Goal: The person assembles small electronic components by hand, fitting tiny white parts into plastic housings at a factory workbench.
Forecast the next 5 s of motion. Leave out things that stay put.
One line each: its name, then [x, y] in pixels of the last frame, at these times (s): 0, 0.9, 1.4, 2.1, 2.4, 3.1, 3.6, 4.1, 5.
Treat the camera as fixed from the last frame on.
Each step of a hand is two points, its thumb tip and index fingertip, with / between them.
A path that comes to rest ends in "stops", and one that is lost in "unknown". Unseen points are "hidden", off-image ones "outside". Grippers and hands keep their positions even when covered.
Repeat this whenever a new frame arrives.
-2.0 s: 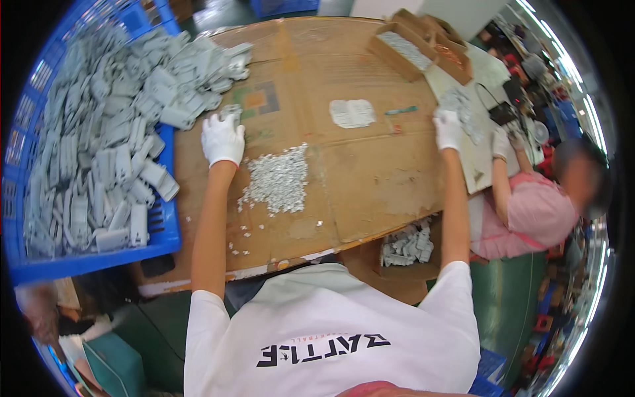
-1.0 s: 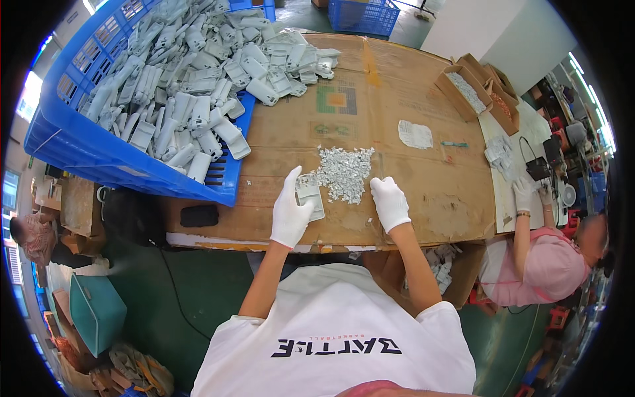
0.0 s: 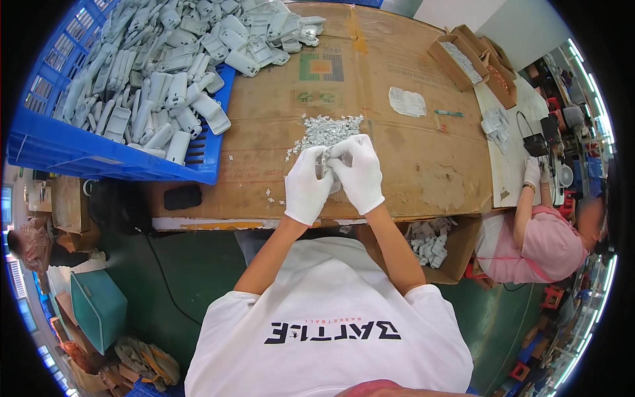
white plastic housing: [328, 171] [335, 171] [332, 166] [341, 162] [355, 154] [472, 123] stops
white plastic housing: [211, 113] [211, 113] [211, 113] [211, 113] [211, 113] [210, 103] [280, 138] [283, 139] [333, 160]
left hand: [328, 167]/[323, 150] [331, 171]/[329, 158] [330, 170]/[329, 155] [339, 165]/[336, 148] [347, 159]/[343, 143] [223, 116]/[223, 105] [265, 151]/[269, 140] [272, 142]/[273, 136] [327, 159]/[327, 139]
right hand: [333, 160]/[335, 156] [338, 164]/[335, 155] [332, 163]/[332, 159] [346, 163]/[353, 148] [353, 180]/[355, 170] [384, 149]/[384, 143] [370, 151]/[368, 149] [360, 148]/[358, 148] [337, 151]/[337, 140]

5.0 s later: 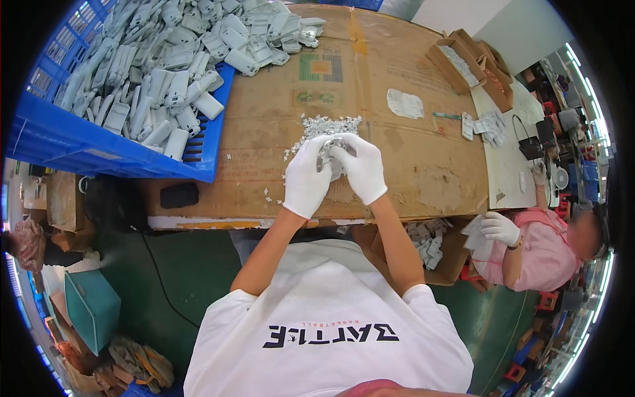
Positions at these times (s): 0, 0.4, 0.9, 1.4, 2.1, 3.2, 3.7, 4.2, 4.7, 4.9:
white plastic housing: [333, 159] [331, 163] [332, 162] [332, 162] [333, 165] [360, 166] [426, 148] [487, 151] stops
white plastic housing: hidden hidden hidden hidden hidden hidden hidden hidden [214, 104] [301, 133]
left hand: [326, 158]/[327, 138] [328, 161]/[327, 154] [332, 165]/[332, 146] [329, 166]/[330, 150] [329, 165]/[326, 144] [343, 170]/[349, 160] [288, 139]/[294, 117] [221, 117]/[214, 105] [225, 108]/[217, 105] [293, 142]/[280, 112]
right hand: [337, 150]/[337, 140] [337, 159]/[332, 145] [337, 157]/[334, 147] [330, 160]/[328, 155] [346, 170]/[352, 152] [347, 203]/[342, 188] [409, 171]/[408, 166] [411, 152]/[412, 141] [361, 159]/[358, 158] [341, 153]/[341, 148]

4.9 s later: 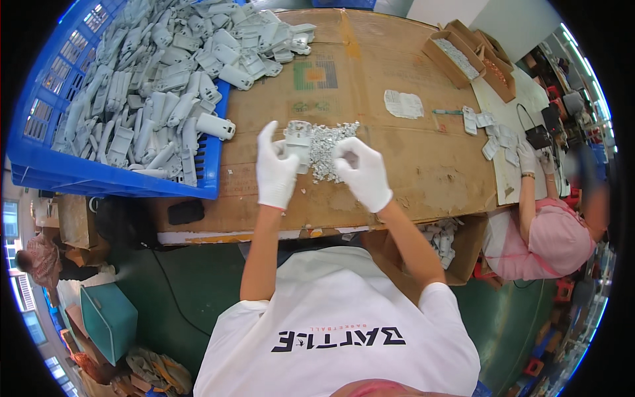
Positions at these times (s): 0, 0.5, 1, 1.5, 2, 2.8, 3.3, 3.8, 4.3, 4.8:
white plastic housing: [298, 145] [320, 155] [337, 163] [332, 155] [326, 168] [328, 170] [402, 133] hidden hidden hidden
white plastic housing: [215, 126] [244, 144] [244, 144] [244, 144] [244, 144] [244, 144] [244, 144] [252, 142] [257, 160] [308, 184]
left hand: [291, 154]/[276, 126] [322, 162]/[318, 140] [332, 169]/[329, 155] [331, 165]/[330, 157] [322, 171]/[318, 156] [322, 168]/[317, 152] [300, 149]/[293, 122] [255, 151]/[245, 139] [257, 164]/[251, 151] [312, 187]/[303, 160]
right hand: [339, 161]/[338, 157] [329, 149]/[332, 141] [337, 157]/[334, 150] [343, 160]/[333, 144] [327, 167]/[325, 152] [338, 181]/[346, 159] [397, 160]/[399, 153] [385, 154]/[387, 148] [362, 164]/[362, 159] [369, 161]/[368, 159]

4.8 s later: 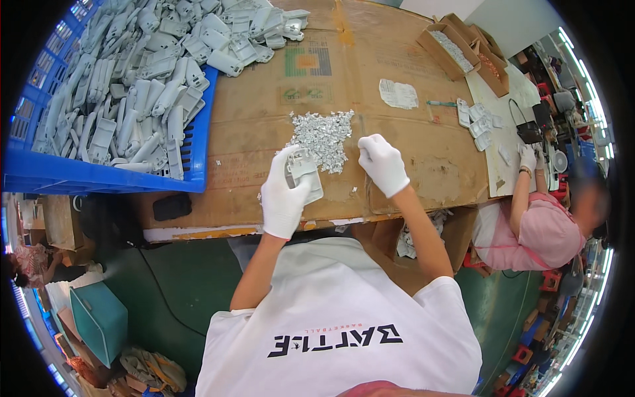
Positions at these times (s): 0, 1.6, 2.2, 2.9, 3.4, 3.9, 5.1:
white plastic housing: [305, 178] [320, 195] [245, 212] [436, 147] [454, 160] [469, 149] [476, 149]
left hand: [304, 180]/[294, 151] [322, 179]/[318, 154] [320, 178]/[322, 152] [196, 243]/[206, 196] [204, 263]/[313, 265] [288, 355]/[307, 280] [199, 114]/[166, 107]
right hand: [362, 151]/[360, 149] [328, 172]/[320, 152] [325, 168]/[319, 158] [440, 139]/[441, 129] [372, 148]/[370, 134] [448, 146]/[458, 140] [354, 181]/[358, 176]

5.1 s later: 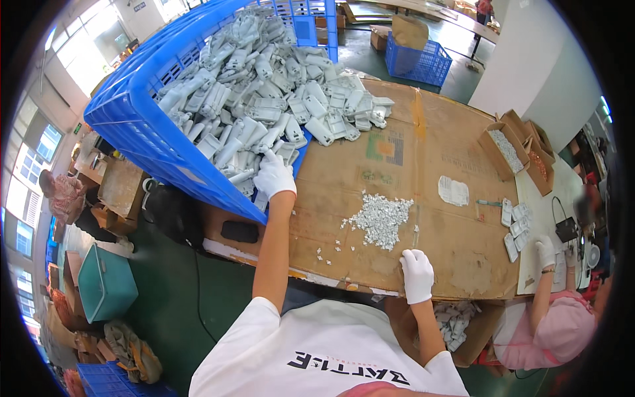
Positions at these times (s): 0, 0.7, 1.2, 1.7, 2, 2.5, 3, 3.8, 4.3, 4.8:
white plastic housing: hidden [280, 154] [355, 227] [358, 248] [376, 252] [375, 247] [374, 250] [379, 254] [384, 256] [378, 256]
left hand: [290, 165]/[265, 148] [303, 160]/[294, 156] [354, 223]/[359, 228] [358, 252]/[358, 232] [374, 257]/[373, 237] [378, 254]/[376, 243] [376, 252]/[372, 235] [372, 255]/[375, 246] [375, 259]/[380, 246] [375, 263]/[378, 249]
right hand: [401, 261]/[406, 257] [406, 262]/[409, 260] [405, 253]/[407, 249] [408, 250]/[411, 248] [388, 255]/[390, 248] [379, 247]/[388, 235] [386, 252]/[387, 243] [380, 257]/[378, 253] [386, 259]/[387, 252] [379, 257]/[377, 254]

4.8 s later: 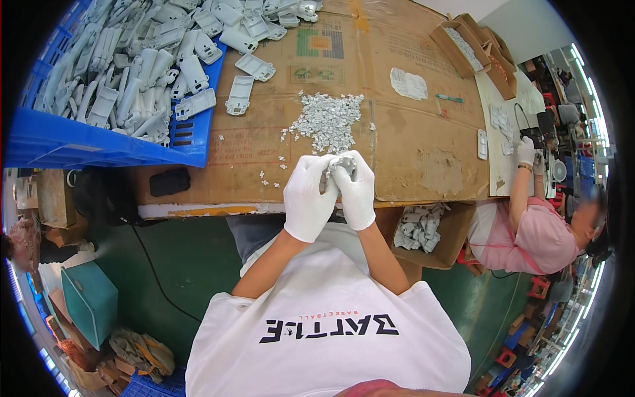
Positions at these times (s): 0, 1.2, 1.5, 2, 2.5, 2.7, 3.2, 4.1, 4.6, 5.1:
white plastic housing: [338, 171] [382, 154] [384, 157] [383, 157] [436, 129] [490, 139] [493, 148] stops
white plastic housing: [255, 67] [255, 67] [255, 67] [255, 67] [255, 67] [255, 65] [256, 60] [322, 165] [329, 163] [336, 158]
left hand: [332, 177]/[334, 160] [357, 162]/[363, 143] [357, 166]/[367, 148] [360, 166]/[369, 151] [363, 139]/[365, 114] [275, 71]/[284, 53] [257, 56]/[250, 53] [316, 161]/[317, 134] [327, 159]/[329, 135] [331, 159]/[332, 137]
right hand: [336, 168]/[332, 165] [358, 177]/[368, 162] [357, 180]/[362, 157] [355, 186]/[362, 160] [418, 146]/[424, 136] [481, 142]/[484, 140] [369, 137]/[372, 132] [368, 150]/[370, 150] [337, 152]/[337, 147] [337, 149]/[339, 136]

